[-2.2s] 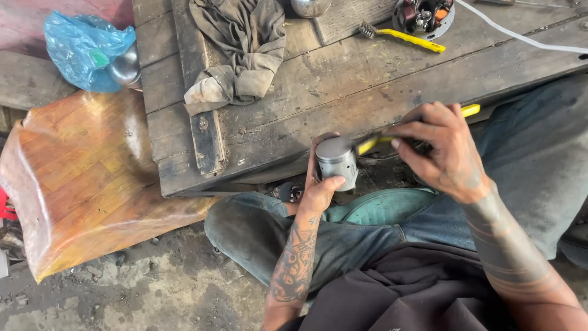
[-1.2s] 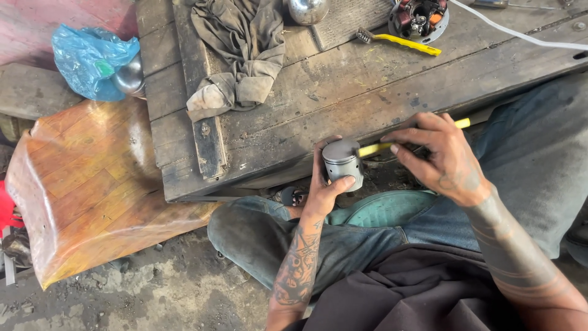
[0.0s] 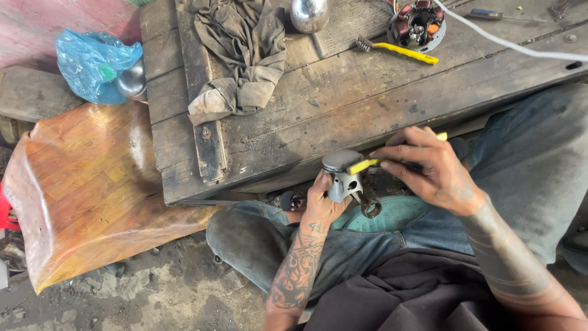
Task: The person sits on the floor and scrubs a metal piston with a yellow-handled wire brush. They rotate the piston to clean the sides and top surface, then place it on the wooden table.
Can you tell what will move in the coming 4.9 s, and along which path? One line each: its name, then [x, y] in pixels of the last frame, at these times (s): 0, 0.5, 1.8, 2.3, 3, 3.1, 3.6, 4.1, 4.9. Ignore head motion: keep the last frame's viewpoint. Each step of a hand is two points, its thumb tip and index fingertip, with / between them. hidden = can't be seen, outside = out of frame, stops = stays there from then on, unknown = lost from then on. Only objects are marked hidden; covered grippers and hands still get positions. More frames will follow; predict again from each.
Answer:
metal piston with connecting rod: [344, 178] [348, 169] [347, 175] [347, 174] [347, 173] [347, 173] [348, 169] [340, 182] [351, 191]
yellow-handled wire brush: [375, 162] [380, 166] [380, 161] [383, 153] [380, 161] [387, 149] [385, 148] [381, 161] [396, 170]
left hand: [329, 177]/[344, 154] [323, 157]/[362, 153] [339, 179]/[353, 163] [332, 173]/[350, 159] [336, 181]/[347, 164] [326, 173]/[356, 159] [337, 183]/[365, 159] [322, 190]/[358, 174] [331, 198]/[373, 183]
right hand: [379, 164]/[372, 159] [390, 169]/[376, 160] [393, 167]/[381, 155] [395, 157]/[383, 146] [394, 168]/[382, 153] [398, 154]/[387, 144] [395, 156]/[386, 140] [392, 166]/[381, 155] [409, 165]/[395, 160]

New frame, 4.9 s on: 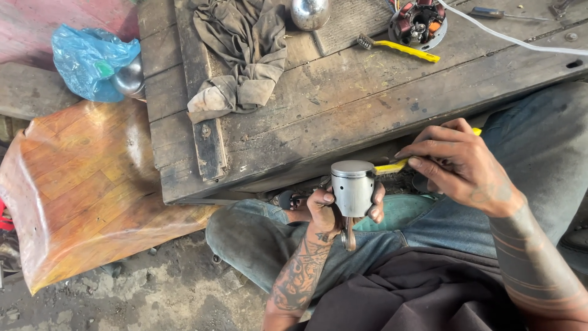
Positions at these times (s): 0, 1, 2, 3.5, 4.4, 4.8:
metal piston with connecting rod: [353, 188] [350, 182] [350, 177] [364, 168] stops
yellow-handled wire brush: [399, 166] [399, 159] [392, 170] [381, 151] [388, 176] [411, 143]
left hand: [333, 195]/[375, 180] [341, 204]/[367, 149] [343, 192]/[363, 149] [344, 162]/[362, 137] [342, 163]/[374, 145] [342, 162]/[370, 143]
right hand: [412, 162]/[398, 157] [412, 156]/[403, 147] [405, 174]/[393, 161] [395, 153]/[386, 141] [401, 179]/[389, 168] [423, 143]/[418, 134]

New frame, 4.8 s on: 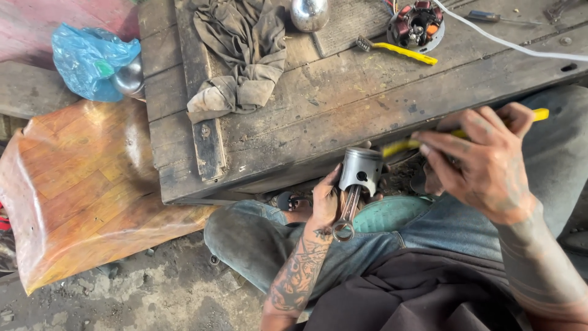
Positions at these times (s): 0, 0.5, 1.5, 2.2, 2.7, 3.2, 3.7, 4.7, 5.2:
metal piston with connecting rod: [361, 172] [363, 173] [372, 186] [370, 188] [363, 180] [335, 174] [353, 177] [359, 176] [360, 176]
yellow-handled wire brush: [408, 144] [415, 135] [405, 162] [400, 159] [400, 157] [389, 166] [383, 155] [382, 157] [381, 160]
left hand: [340, 163]/[367, 145] [342, 165]/[368, 147] [379, 211]/[367, 162] [378, 206]/[356, 157] [367, 204]/[343, 149] [325, 176]/[339, 152] [333, 179]/[346, 161] [342, 176]/[364, 148] [345, 176]/[355, 147]
right hand: [419, 145]/[414, 135] [427, 125]/[421, 131] [421, 161]/[406, 151] [412, 162]/[402, 149] [412, 156]/[401, 146] [400, 168]/[391, 158] [396, 156]/[385, 148] [395, 154]/[391, 147] [395, 158]/[388, 151]

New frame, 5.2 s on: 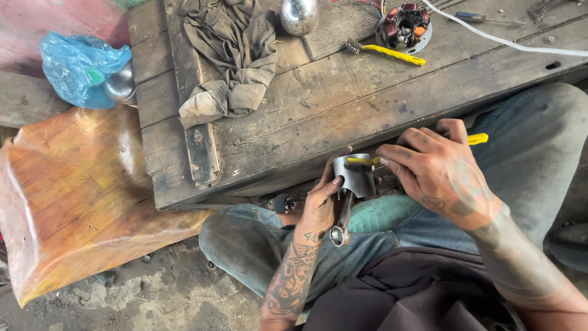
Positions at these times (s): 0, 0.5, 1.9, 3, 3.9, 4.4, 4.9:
metal piston with connecting rod: [355, 177] [352, 184] [344, 182] [349, 185] [359, 179] [346, 174] [351, 175]
yellow-handled wire brush: [375, 161] [376, 165] [423, 178] [393, 214] [403, 169] [384, 172] [376, 172]
left hand: [340, 178]/[349, 148] [330, 177]/[362, 161] [333, 190]/[353, 147] [345, 197]/[351, 146] [351, 189]/[356, 149] [327, 164]/[355, 146] [333, 166]/[355, 145]
right hand: [389, 159]/[381, 152] [385, 163]/[379, 154] [428, 185]/[417, 173] [390, 226]/[360, 194] [411, 172]/[407, 163] [392, 176]/[390, 165] [385, 176]/[381, 167]

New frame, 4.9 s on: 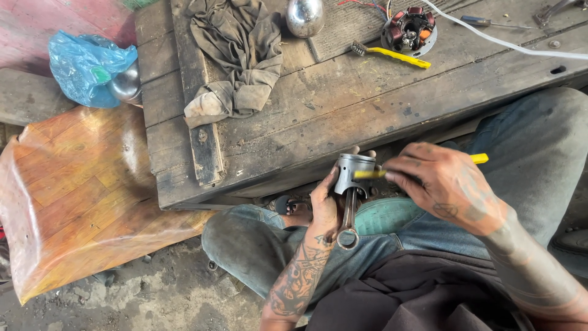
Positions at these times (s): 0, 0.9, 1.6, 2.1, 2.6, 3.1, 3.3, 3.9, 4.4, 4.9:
metal piston with connecting rod: [354, 177] [355, 177] [355, 177] [353, 178] [347, 175] [344, 176] [342, 176] [342, 175] [349, 177] [348, 177]
yellow-handled wire brush: [379, 174] [369, 177] [371, 192] [356, 186] [411, 156] [378, 162] [420, 145] [396, 157] [373, 175] [390, 181]
left hand: [336, 167]/[358, 147] [337, 169]/[357, 147] [337, 168]/[349, 147] [337, 178]/[345, 149] [343, 178]/[334, 147] [349, 184]/[318, 147] [346, 184]/[314, 146] [346, 184]/[316, 145] [359, 186]/[321, 147] [357, 190]/[314, 148]
right hand: [388, 177]/[384, 169] [376, 180]/[372, 170] [379, 196]/[370, 183] [363, 189]/[363, 185] [416, 162]/[416, 155] [382, 167]/[380, 157] [425, 147]/[425, 140] [400, 162]/[401, 154] [378, 180]/[377, 173] [395, 187]/[396, 177]

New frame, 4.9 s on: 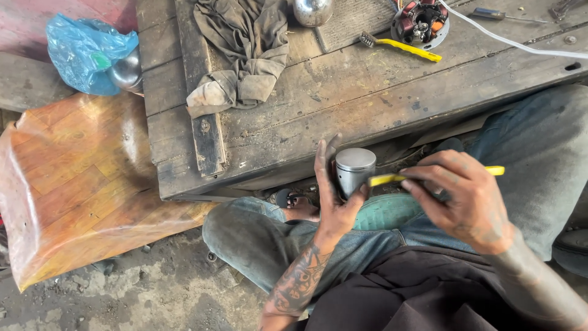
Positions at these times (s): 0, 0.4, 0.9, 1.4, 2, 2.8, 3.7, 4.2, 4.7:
metal piston with connecting rod: [355, 173] [359, 174] [362, 174] [358, 174] [354, 176] [354, 176] [366, 177] [364, 176] [353, 179]
yellow-handled wire brush: [398, 177] [401, 171] [391, 178] [422, 169] [397, 170] [399, 162] [384, 189] stops
left hand: [363, 185]/[321, 142] [366, 186]/[327, 142] [373, 187]/[329, 143] [364, 185]/[326, 140] [354, 183]/[342, 141] [340, 169]/[352, 141] [342, 171]/[362, 146] [348, 170]/[372, 148] [334, 173]/[369, 154]
right hand: [404, 184]/[405, 174] [409, 176]/[407, 166] [399, 182]/[397, 173] [427, 172]/[426, 168] [403, 175]/[402, 166] [404, 169]/[402, 153] [392, 194]/[384, 182] stops

